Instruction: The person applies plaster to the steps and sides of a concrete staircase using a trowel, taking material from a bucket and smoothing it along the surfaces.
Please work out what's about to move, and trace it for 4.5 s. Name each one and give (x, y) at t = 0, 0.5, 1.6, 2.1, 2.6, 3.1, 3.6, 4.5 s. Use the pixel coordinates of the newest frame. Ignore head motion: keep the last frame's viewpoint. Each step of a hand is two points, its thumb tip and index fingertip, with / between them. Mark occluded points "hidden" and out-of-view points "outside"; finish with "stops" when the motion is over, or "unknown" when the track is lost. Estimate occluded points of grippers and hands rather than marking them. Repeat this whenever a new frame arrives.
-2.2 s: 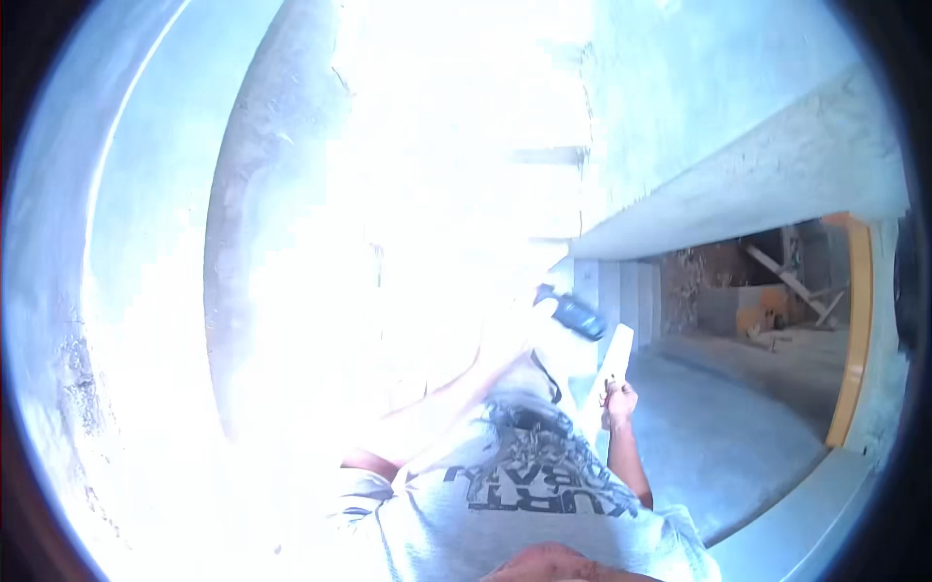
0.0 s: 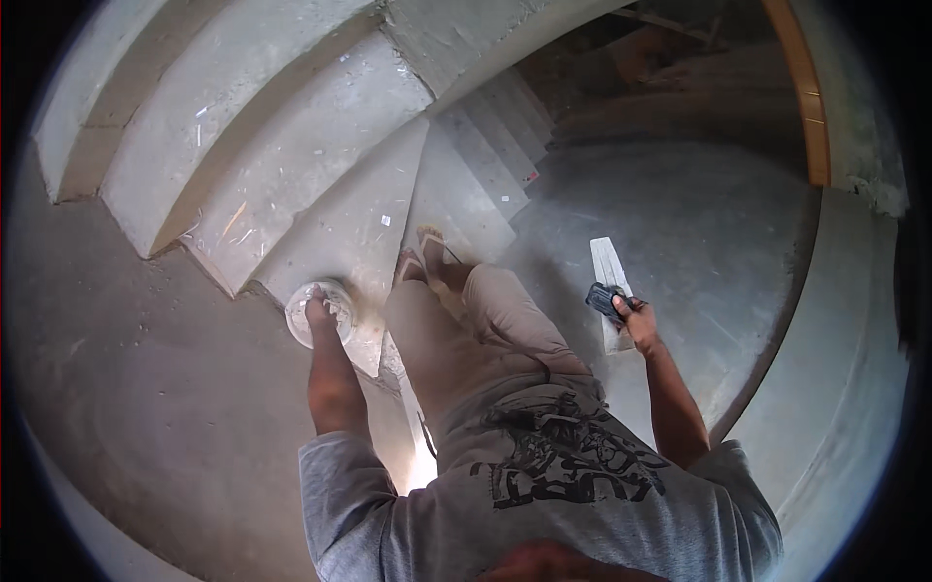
white plastic bucket with wire handle: (320, 313) (333, 304) (393, 222) (399, 223) (434, 190) (483, 147) (495, 117) (485, 129)
flat plastering trowel: (612, 291) (610, 301) (614, 244) (599, 175) (588, 157) (605, 158) (595, 147) (610, 131)
black mobile phone: (606, 303) (609, 304) (615, 242) (605, 172) (589, 154) (604, 155) (601, 140) (608, 117)
left hand: (314, 280)/(317, 288) (299, 315)/(312, 318) (352, 226)/(367, 225) (362, 225)/(374, 222) (400, 198)/(410, 202) (461, 141)/(465, 145) (483, 120)/(485, 123) (475, 132)/(475, 132)
right hand: (615, 292)/(612, 299) (613, 297)/(609, 308) (620, 237)/(613, 245) (609, 171)/(602, 177) (593, 153)/(588, 159) (607, 156)/(602, 160) (603, 144)/(598, 148) (610, 119)/(609, 125)

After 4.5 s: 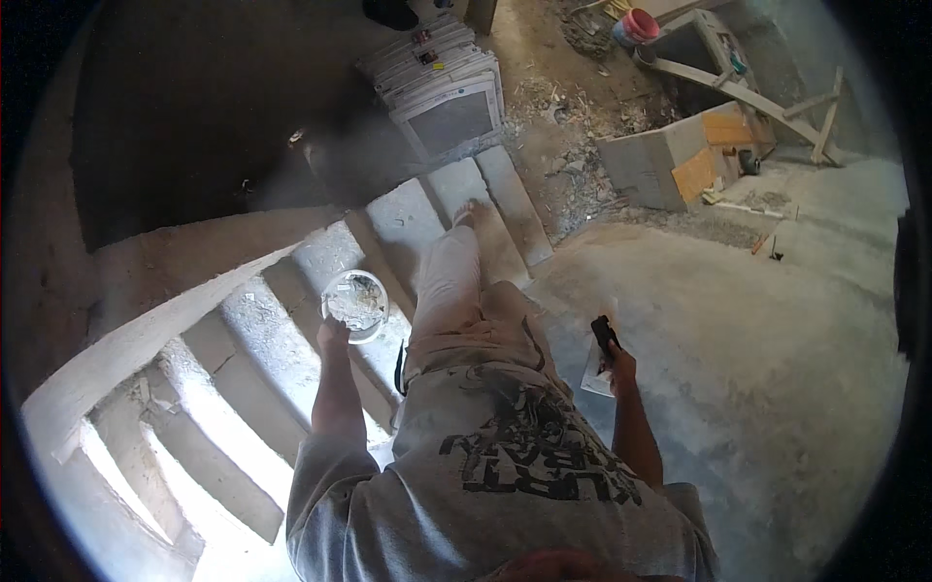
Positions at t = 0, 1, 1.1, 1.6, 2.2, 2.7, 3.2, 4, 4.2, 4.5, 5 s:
white plastic bucket with wire handle: (355, 306) (361, 313) (365, 309) (365, 322) (363, 326) (360, 344) (358, 318) (365, 326) (354, 315) (311, 356) (241, 382)
flat plastering trowel: (600, 361) (509, 138) (506, 140) (464, 96) (518, 152) (514, 158) (531, 149) (344, 257) (367, 245) (363, 220) (360, 230)
black mobile phone: (604, 336) (489, 110) (490, 111) (455, 63) (415, 97) stops
left hand: (331, 312)/(334, 311) (346, 338)/(348, 338) (352, 342)/(353, 342) (358, 350)/(360, 353) (362, 351)/(362, 355) (353, 371)/(354, 368) (352, 322)/(353, 320) (362, 302)/(361, 307) (338, 296)/(350, 303) (282, 346)/(295, 340) (211, 374)/(216, 369)
right hand: (612, 335)/(606, 343) (497, 116)/(502, 122) (491, 123)/(498, 128) (464, 68)/(463, 73) (503, 133)/(507, 134) (528, 166)/(520, 164) (537, 152)/(533, 143) (353, 251)/(345, 248) (376, 240)/(369, 235) (382, 215)/(376, 214) (379, 222)/(371, 221)

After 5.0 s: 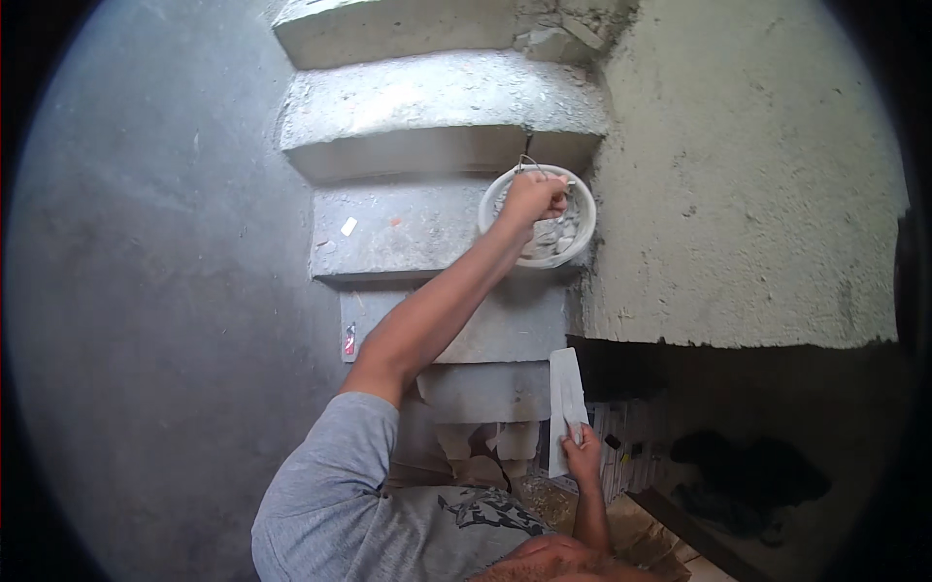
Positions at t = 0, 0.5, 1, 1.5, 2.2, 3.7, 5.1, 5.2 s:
flat plastering trowel: (566, 410) (593, 294) (434, 156) (509, 121) (514, 112) (556, 115) (549, 96) (544, 99)
left hand: (564, 174)/(562, 182) (507, 245)/(503, 238) (545, 307)/(541, 299) (559, 291)/(565, 291) (553, 293)/(557, 294) (560, 292)/(565, 291) (568, 300)/(571, 304) (565, 299)/(567, 304)
right hand: (564, 434)/(569, 425) (588, 326)/(592, 320) (434, 142)/(433, 147) (506, 96)/(505, 105) (518, 96)/(517, 102) (566, 99)/(563, 106) (575, 88)/(565, 91) (567, 92)/(557, 96)

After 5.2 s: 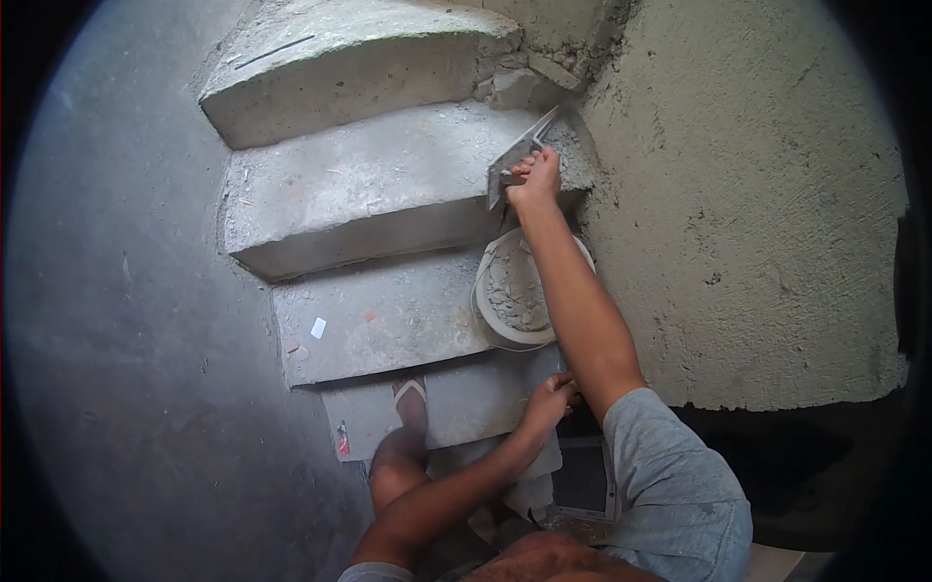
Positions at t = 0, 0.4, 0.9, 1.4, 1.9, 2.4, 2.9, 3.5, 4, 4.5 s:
flat plastering trowel: (518, 154) (508, 164) (535, 193) (592, 161) (584, 160) (591, 160) (585, 150) (589, 163) (589, 193) (581, 206)
left hand: (578, 376)/(579, 376) (559, 370)/(549, 362) (517, 328)/(481, 336) (526, 330)/(488, 334) (509, 323)/(517, 319) (502, 315)/(508, 315) (500, 308)/(500, 312) (471, 303)/(472, 303) (467, 297)/(471, 298) (475, 298)/(482, 299)
right hand: (543, 142)/(533, 148) (532, 144)/(524, 153) (550, 168)/(543, 184) (568, 176)/(586, 162) (557, 183)/(565, 174) (570, 178)/(577, 172) (572, 167)/(573, 164) (574, 186)/(577, 181) (569, 212)/(572, 206) (563, 232)/(566, 222)

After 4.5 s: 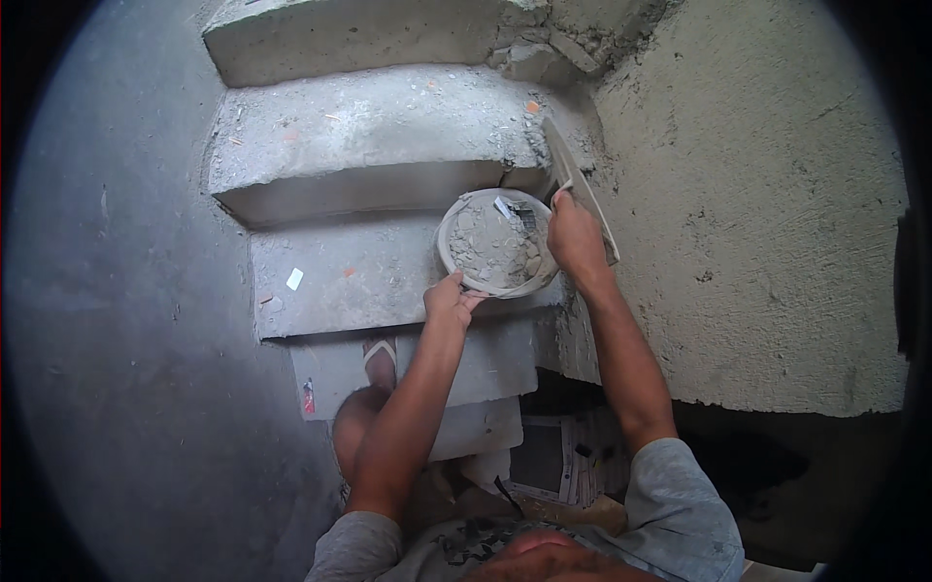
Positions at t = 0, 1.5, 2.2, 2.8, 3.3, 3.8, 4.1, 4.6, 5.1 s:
flat plastering trowel: (580, 186) (571, 129) (555, 130) (555, 167) (489, 76) (493, 130) (502, 131) (531, 175) (577, 350)
left hand: (458, 263)/(464, 265) (457, 263)/(462, 263) (455, 261)/(461, 260) (456, 258)/(460, 262) (461, 262)/(462, 268) (461, 258)/(461, 265) (459, 257)/(462, 264) (463, 255)/(464, 253) (475, 255)/(463, 246)
right hand: (558, 209)/(561, 199) (559, 147)/(559, 147) (535, 152)/(541, 146) (540, 183)/(545, 178) (501, 96)/(498, 87) (528, 144)/(514, 133) (532, 156)/(522, 147) (548, 218)/(545, 203) (573, 387)/(575, 378)

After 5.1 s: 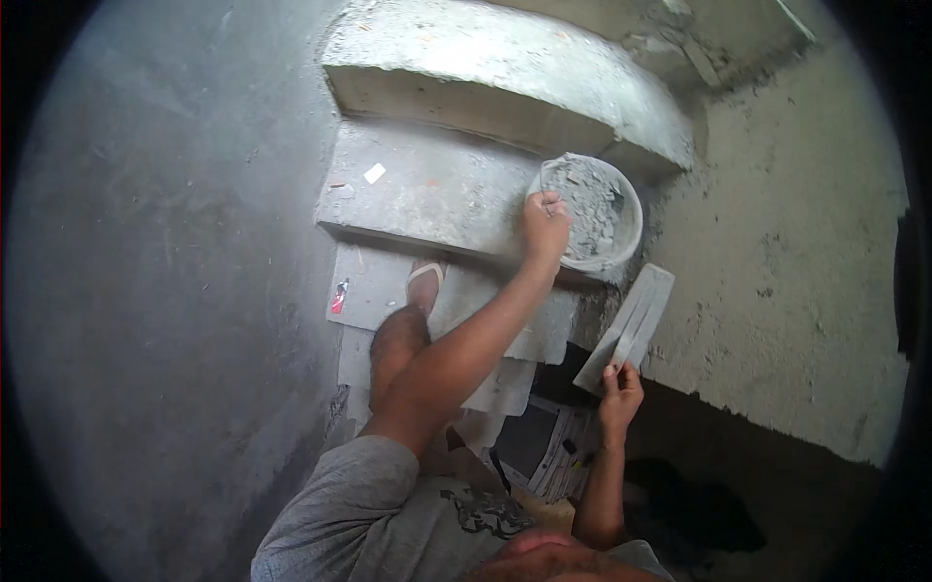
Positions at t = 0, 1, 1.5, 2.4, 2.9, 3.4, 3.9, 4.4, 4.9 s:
white plastic bucket with wire handle: (585, 214) (550, 357) (497, 280) (564, 324) (553, 309) stops
flat plastering trowel: (628, 330) (569, 447) (548, 402) (567, 426) (580, 358) (453, 245) (372, 245) (370, 222) (397, 176)
left hand: (570, 204)/(560, 192) (594, 338)/(590, 343) (508, 304)/(515, 305) (540, 318)/(530, 315) (539, 354)/(528, 345) (610, 357)/(618, 322) (615, 324)/(620, 298) (620, 303)/(620, 279) (620, 263)/(616, 241)
right hand: (612, 365)/(615, 357) (556, 465)/(561, 460) (552, 448)/(558, 439) (549, 443)/(553, 436) (573, 376)/(575, 372) (457, 242)/(465, 243) (372, 239)/(377, 241) (378, 209)/(377, 218) (401, 174)/(400, 179)

